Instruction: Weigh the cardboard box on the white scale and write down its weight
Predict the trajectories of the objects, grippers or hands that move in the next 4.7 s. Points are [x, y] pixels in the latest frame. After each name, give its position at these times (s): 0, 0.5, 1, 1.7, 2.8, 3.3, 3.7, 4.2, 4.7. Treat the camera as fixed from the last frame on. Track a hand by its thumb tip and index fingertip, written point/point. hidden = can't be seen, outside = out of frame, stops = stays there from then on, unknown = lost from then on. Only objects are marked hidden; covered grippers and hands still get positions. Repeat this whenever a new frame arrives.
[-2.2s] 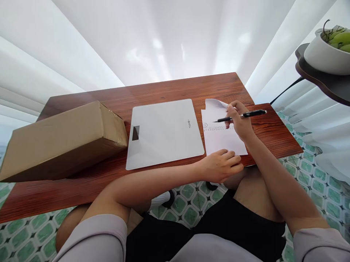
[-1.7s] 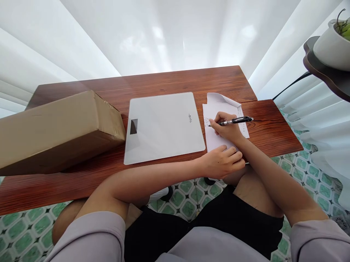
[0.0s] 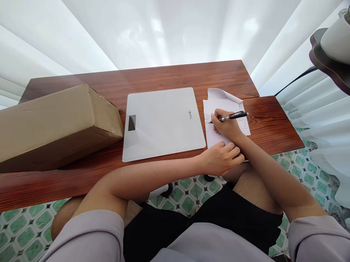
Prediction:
black and silver pen: [229, 117] [231, 116] [230, 117] [235, 120] [220, 126] [219, 124] stops
left hand: [233, 162]/[237, 157] [233, 162]/[237, 157] [233, 161]/[237, 157] [232, 160]/[236, 157] [228, 168]/[231, 165] [138, 147]/[143, 136] outside outside outside
right hand: [211, 116]/[218, 123] [211, 116]/[218, 123] [210, 115]/[218, 123] [217, 109]/[221, 111] [217, 111]/[214, 113] [204, 116]/[207, 122] [166, 118]/[172, 125] [83, 118]/[86, 99] [84, 117]/[102, 101]

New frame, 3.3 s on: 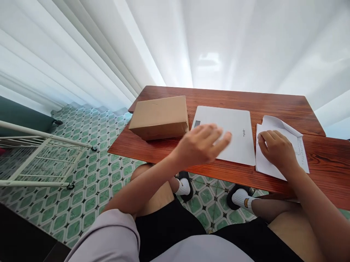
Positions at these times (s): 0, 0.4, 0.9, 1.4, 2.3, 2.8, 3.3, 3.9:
brown cardboard box: [160, 118] [160, 118] [160, 118] [162, 119] [157, 114] [183, 108] [224, 111] [230, 117]
left hand: [221, 142]/[228, 136] [143, 126]/[148, 114] [112, 131]/[103, 119] [129, 122]/[130, 114] [128, 124]/[126, 111] [150, 115]/[149, 102] [190, 114]/[191, 100] [198, 118]/[199, 107]
right hand: [260, 137]/[260, 143] [233, 129]/[233, 136] [187, 115]/[188, 104] [182, 114]/[188, 107] [181, 115]/[181, 103] [212, 115]/[211, 100] [257, 123]/[254, 108] [261, 126]/[257, 113]

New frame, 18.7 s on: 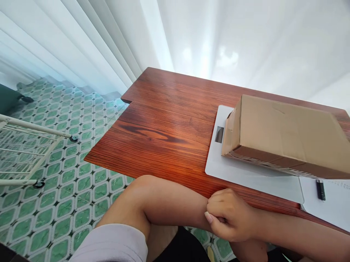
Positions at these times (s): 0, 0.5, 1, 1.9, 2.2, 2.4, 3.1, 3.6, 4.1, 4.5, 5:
brown cardboard box: [287, 136] [287, 136] [287, 136] [287, 136] [286, 140] [283, 139] [287, 141] [283, 139] [252, 123] [201, 107] [169, 109]
right hand: [210, 216]/[223, 220] [208, 230]/[216, 227] [264, 211]/[272, 220] outside outside/[332, 138] [341, 157]/[323, 138] [338, 162]/[327, 140] [336, 161]/[333, 138] [303, 141]/[305, 115] [247, 116]/[255, 93] [204, 110]/[216, 93]

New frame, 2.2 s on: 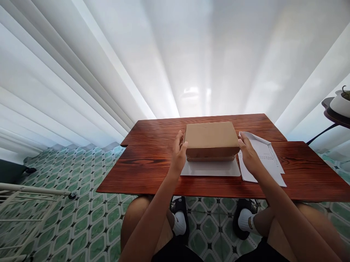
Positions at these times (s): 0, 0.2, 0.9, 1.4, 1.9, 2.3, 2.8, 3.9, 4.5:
brown cardboard box: [212, 140] [211, 140] [212, 141] [208, 140] [187, 137] [162, 136] [149, 142] [152, 145] [152, 146]
left hand: [185, 142]/[181, 132] [188, 141]/[184, 134] [189, 143]/[185, 133] [184, 142]/[179, 134] [162, 142]/[160, 132] [136, 142]/[134, 133] [121, 147]/[120, 139] [127, 150]/[125, 144] [129, 153]/[127, 145]
right hand: [238, 139]/[240, 133] [234, 141]/[237, 134] [233, 143]/[236, 134] [229, 143]/[235, 132] [207, 138]/[215, 126] [181, 135]/[189, 123] [165, 137]/[174, 127] [168, 140]/[176, 131] [167, 143]/[176, 132]

